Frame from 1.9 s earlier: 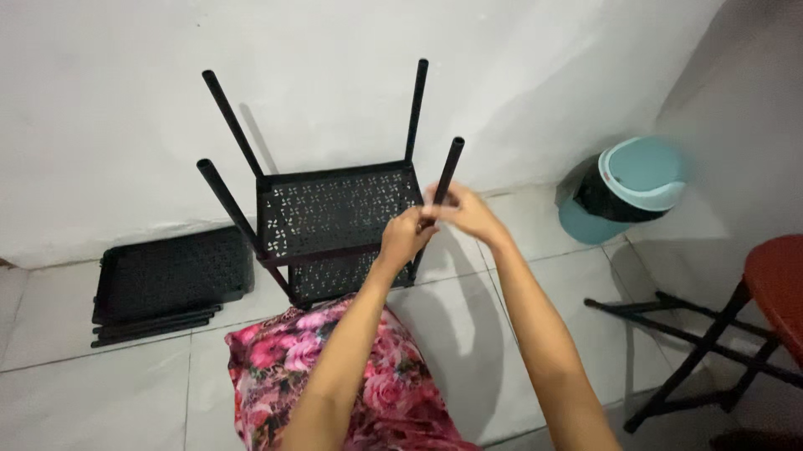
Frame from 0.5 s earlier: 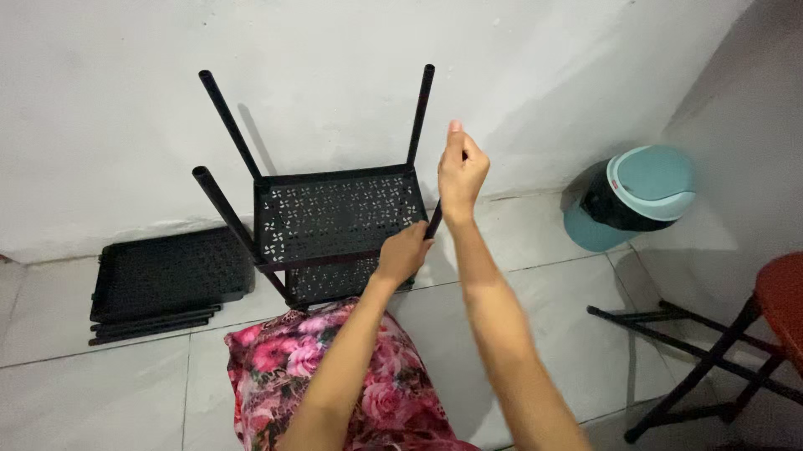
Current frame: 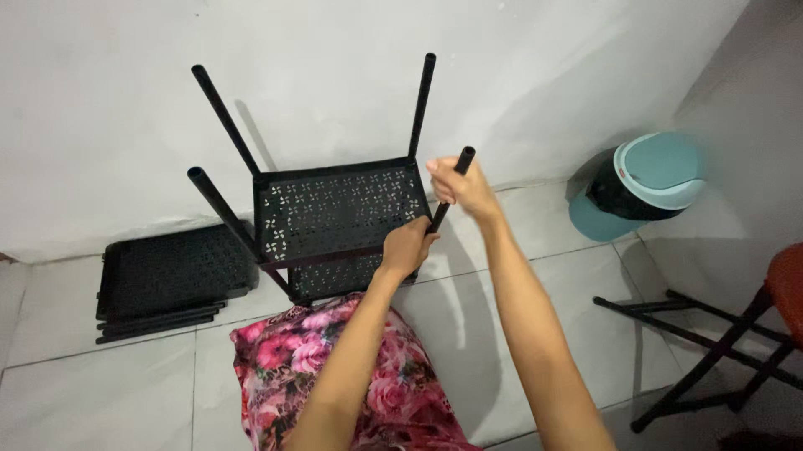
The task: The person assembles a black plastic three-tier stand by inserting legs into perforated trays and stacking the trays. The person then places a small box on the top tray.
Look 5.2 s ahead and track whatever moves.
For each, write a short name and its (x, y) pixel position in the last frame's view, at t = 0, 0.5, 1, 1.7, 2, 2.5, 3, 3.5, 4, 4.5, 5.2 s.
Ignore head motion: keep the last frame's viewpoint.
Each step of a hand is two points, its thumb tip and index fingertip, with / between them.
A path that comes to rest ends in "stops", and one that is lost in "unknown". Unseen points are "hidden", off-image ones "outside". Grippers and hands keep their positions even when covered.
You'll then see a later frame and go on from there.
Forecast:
black plastic tube leg: (452, 189) (448, 192) (450, 198) (501, 183) stops
black perforated plastic tray: (176, 269) (176, 269) (176, 269) (176, 269) (176, 269) (176, 269) (172, 292) (104, 330) (167, 183) (399, 87) (403, 86)
left hand: (438, 235)/(428, 231) (432, 239)/(426, 236) (431, 240)/(425, 236) (334, 283)/(333, 275) (292, 335)/(275, 330) (286, 338)/(277, 335) (246, 343)/(240, 337) outside outside (240, 157)/(239, 140) (267, 144)/(264, 131)
right hand: (430, 163)/(454, 185) (433, 155)/(443, 182) (458, 134)/(451, 163) (440, 217)/(460, 216) (269, 309)/(272, 302) (275, 289)/(289, 296) (278, 295)/(277, 299) (274, 291)/(275, 293) (393, 197)/(383, 185) (538, 118)/(534, 144) (522, 107)/(511, 125)

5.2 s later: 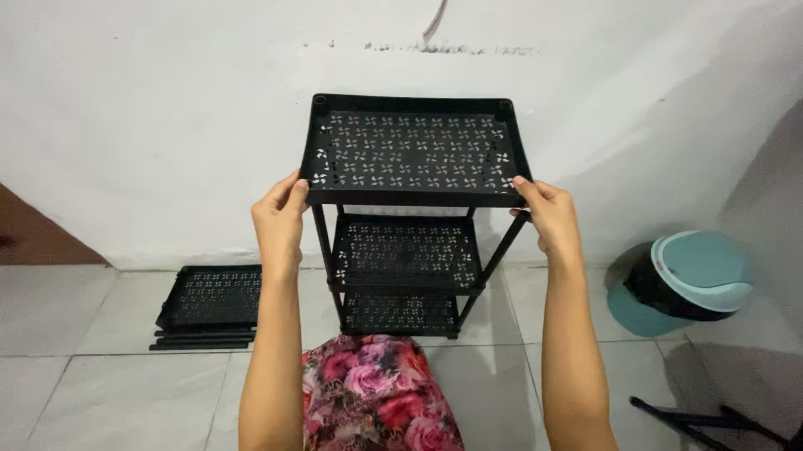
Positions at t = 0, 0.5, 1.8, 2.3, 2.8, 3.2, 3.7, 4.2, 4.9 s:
black perforated plastic tray: (415, 150) (413, 156) (413, 165) (404, 153) (429, 172) (422, 169) (437, 157) (443, 161) (436, 158)
left hand: (302, 182)/(303, 172) (306, 179)/(305, 168) (310, 195)/(334, 205) (307, 201)/(336, 218) (317, 209)/(341, 225) (317, 209)/(337, 227) (323, 144)/(316, 126) (336, 132)/(331, 116) (332, 134)/(330, 123)
right hand: (520, 178)/(512, 193) (525, 183)/(512, 193) (322, 211)/(313, 186) (312, 211)/(312, 188) (314, 213)/(313, 186) (317, 214)/(313, 185) (349, 104)/(341, 95) (350, 96)/(344, 94) (347, 102)/(345, 101)

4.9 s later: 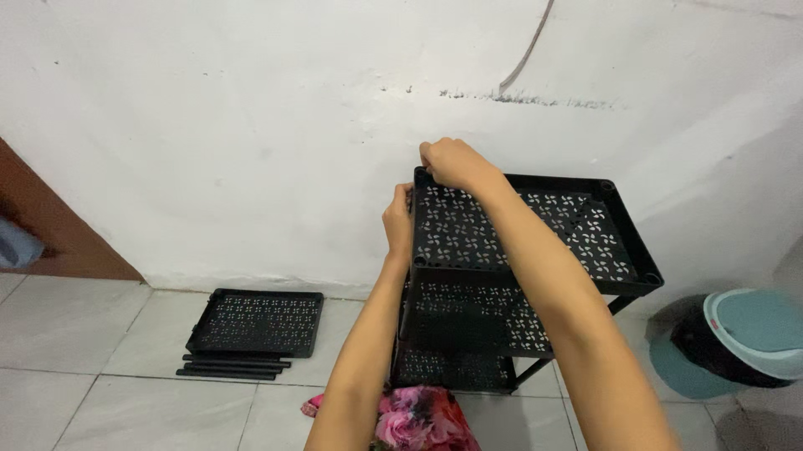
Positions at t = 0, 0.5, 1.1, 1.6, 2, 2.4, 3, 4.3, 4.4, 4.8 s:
black perforated plastic tray: (527, 232) (529, 229) (533, 232) (523, 235) (517, 240) (538, 261) (526, 256) (496, 250) (495, 242) (493, 243)
left hand: (414, 197)/(413, 185) (415, 191)/(419, 180) (422, 177)/(431, 183) (414, 177)/(426, 184) (413, 188)/(415, 197) (604, 290)/(620, 265) (617, 332)/(655, 293) (609, 247)/(600, 220) (603, 235)/(596, 193) (601, 262)/(583, 199)
right hand: (432, 165)/(430, 164) (435, 166)/(428, 162) (432, 181)/(445, 176) (424, 185)/(440, 179) (455, 161)/(468, 143) (654, 322)/(619, 302) (653, 305)/(621, 301) (640, 218)/(616, 221) (615, 204)/(594, 210) (595, 204)/(578, 210)

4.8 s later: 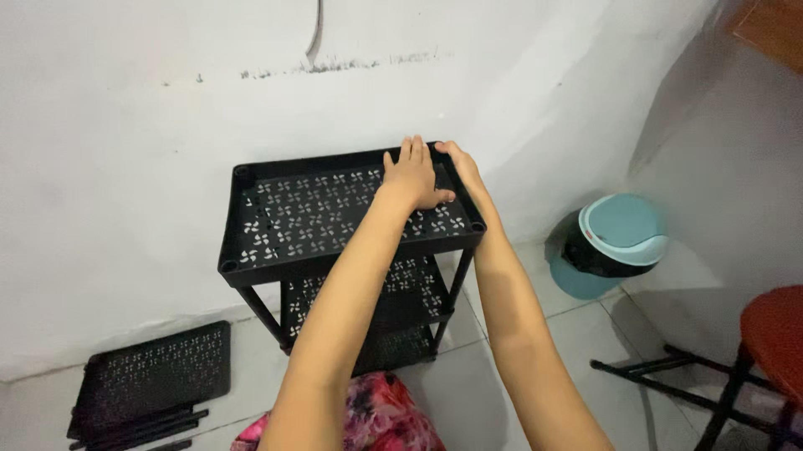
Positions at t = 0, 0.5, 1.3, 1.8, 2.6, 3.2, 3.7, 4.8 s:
black perforated plastic tray: (349, 210) (351, 209) (350, 203) (348, 204) (357, 235) stops
black plastic tube leg: (169, 447) (169, 447) (169, 447) (169, 447) (156, 443) (158, 440) (87, 330) (272, 127)
left hand: (450, 199)/(421, 141) (444, 170)/(424, 128) (245, 246)/(242, 223) (229, 238)/(234, 221) outside (237, 413)/(235, 408) (263, 325)/(279, 320) (251, 332)/(284, 340)
right hand: (441, 141)/(431, 151) (444, 139)/(428, 144) (249, 259)/(258, 260) (253, 261)/(264, 257) (220, 431)/(208, 420) (225, 441)/(215, 423) (119, 381)/(134, 371) (263, 181)/(271, 182)

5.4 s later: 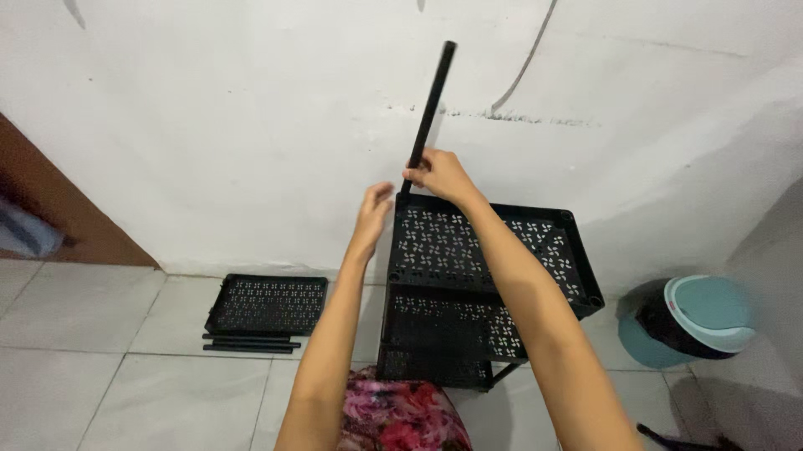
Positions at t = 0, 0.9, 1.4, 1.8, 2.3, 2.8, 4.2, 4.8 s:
black plastic tube leg: (428, 118) (423, 122) (427, 125) (421, 137) (420, 153) (421, 140) (407, 82) (407, 82)
left hand: (385, 197)/(392, 185) (415, 193)/(414, 185) (416, 194)/(415, 188) (433, 153)/(425, 174) (436, 153)/(425, 156) (435, 145)/(429, 164) (348, 206)/(347, 182) (287, 382)/(284, 352)
right hand: (405, 172)/(412, 169) (405, 179)/(417, 167) (434, 63)/(430, 56) (407, 84)/(411, 83) (436, 35)/(429, 85) (421, 43)/(429, 86) (445, 162)/(460, 140) (313, 346)/(304, 339)

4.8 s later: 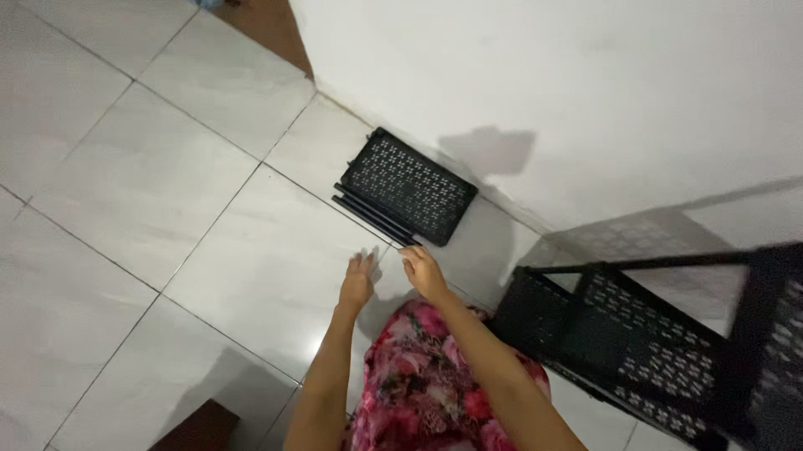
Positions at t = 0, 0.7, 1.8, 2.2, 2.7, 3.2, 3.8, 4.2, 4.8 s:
black plastic tube leg: (369, 223) (374, 233) (714, 329) outside outside outside outside outside outside
left hand: (365, 274)/(373, 246) (366, 293)/(359, 267) (664, 342)/(676, 319) outside outside outside outside outside outside
right hand: (406, 261)/(401, 250) (407, 264)/(406, 255) (575, 340)/(587, 326) outside outside outside outside outside outside

